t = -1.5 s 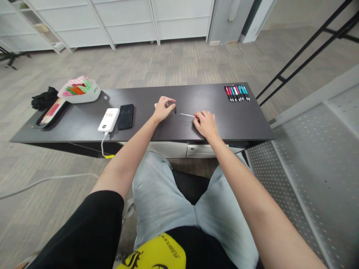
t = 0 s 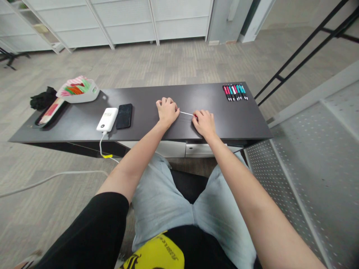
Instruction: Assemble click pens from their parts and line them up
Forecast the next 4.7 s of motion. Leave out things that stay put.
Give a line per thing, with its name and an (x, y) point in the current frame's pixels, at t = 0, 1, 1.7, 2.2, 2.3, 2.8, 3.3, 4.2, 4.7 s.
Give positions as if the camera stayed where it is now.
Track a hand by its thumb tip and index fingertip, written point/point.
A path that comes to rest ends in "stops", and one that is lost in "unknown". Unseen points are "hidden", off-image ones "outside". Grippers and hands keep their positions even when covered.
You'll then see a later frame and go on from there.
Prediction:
white ink refill: (187, 114) (185, 115) (179, 115) (181, 109) stops
red pen barrel: hidden hidden (196, 115) (195, 116) (194, 115) (197, 114) (199, 113) (183, 102) (191, 100)
left hand: (179, 109)/(178, 112) (178, 119)/(180, 114) (172, 119)/(172, 121) (179, 114)/(179, 117) (179, 113)/(179, 116) (177, 109)/(175, 116) (159, 116)/(153, 111) stops
right hand: (195, 116)/(192, 118) (193, 117)/(190, 119) (195, 115)/(192, 116) (193, 115)/(191, 117) (193, 115)/(190, 117) (193, 115)/(191, 116) (196, 113)/(194, 113) (178, 109)/(183, 105) (194, 101)/(189, 99)

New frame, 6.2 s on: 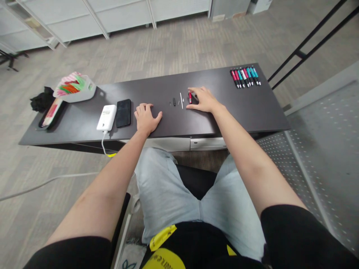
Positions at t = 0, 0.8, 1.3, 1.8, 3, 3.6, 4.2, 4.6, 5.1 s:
red pen barrel: (190, 97) (188, 99) (188, 99) (190, 96) (199, 80) (196, 65) (182, 82) stops
small white click mechanism piece: (183, 99) (183, 99) (183, 99) hidden (174, 77) (169, 78) (171, 78) (169, 77) (172, 78)
left hand: (159, 113)/(154, 106) (160, 113)/(154, 106) (157, 112)/(152, 105) (186, 101)/(183, 98) (174, 75)/(171, 77) (171, 73)/(166, 80) (172, 71)/(171, 81) (170, 70)/(168, 79) (174, 72)/(171, 80)
right hand: (183, 109)/(185, 89) (221, 62)/(211, 77) (182, 107)/(187, 94) (190, 101)/(192, 98) (199, 80)/(203, 87) (196, 60)/(192, 74) (180, 85)/(184, 85) (180, 81)/(184, 83) (180, 85)/(183, 85)

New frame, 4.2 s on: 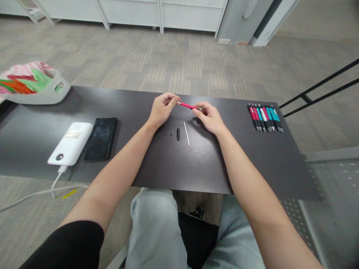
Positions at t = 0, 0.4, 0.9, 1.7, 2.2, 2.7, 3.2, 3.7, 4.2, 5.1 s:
white ink refill: (187, 134) (187, 134) (187, 134) (187, 134) (193, 133) (201, 127) (206, 118) (218, 98) (213, 101) (201, 104)
red pen barrel: (190, 107) (192, 105) (190, 107) (181, 98) (184, 104) (185, 105) (183, 107) (187, 110) stops
left hand: (182, 95)/(177, 103) (179, 92)/(173, 99) (185, 96)/(177, 102) (185, 93)/(178, 94) (185, 106)/(184, 106) (185, 107)/(185, 107) (186, 109)/(186, 107) (189, 113)/(190, 110) (194, 116)/(191, 113) (195, 113)/(194, 112)
right hand: (188, 111)/(191, 110) (189, 108)/(192, 108) (187, 111)/(191, 110) (184, 110)/(190, 108) (189, 129)/(194, 128) (203, 132)/(203, 131) (195, 110)/(199, 105) (203, 86)/(198, 97) (199, 96)/(201, 113) (194, 99)/(197, 102)

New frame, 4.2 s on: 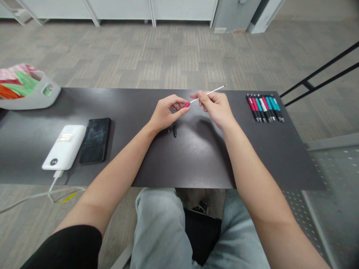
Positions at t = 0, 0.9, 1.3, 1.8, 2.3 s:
white ink refill: (208, 93) (195, 97) (194, 97) (193, 98) (175, 82)
red pen barrel: (184, 107) (186, 106) (184, 108) (184, 106) (174, 99)
left hand: (190, 111)/(187, 108) (191, 107)/(190, 107) (191, 105)/(189, 108) (191, 106)/(188, 106) (179, 93)/(175, 92)
right hand: (193, 89)/(198, 107) (188, 92)/(192, 96) (188, 89)/(191, 94) (183, 92)/(189, 95) (180, 134)/(185, 125)

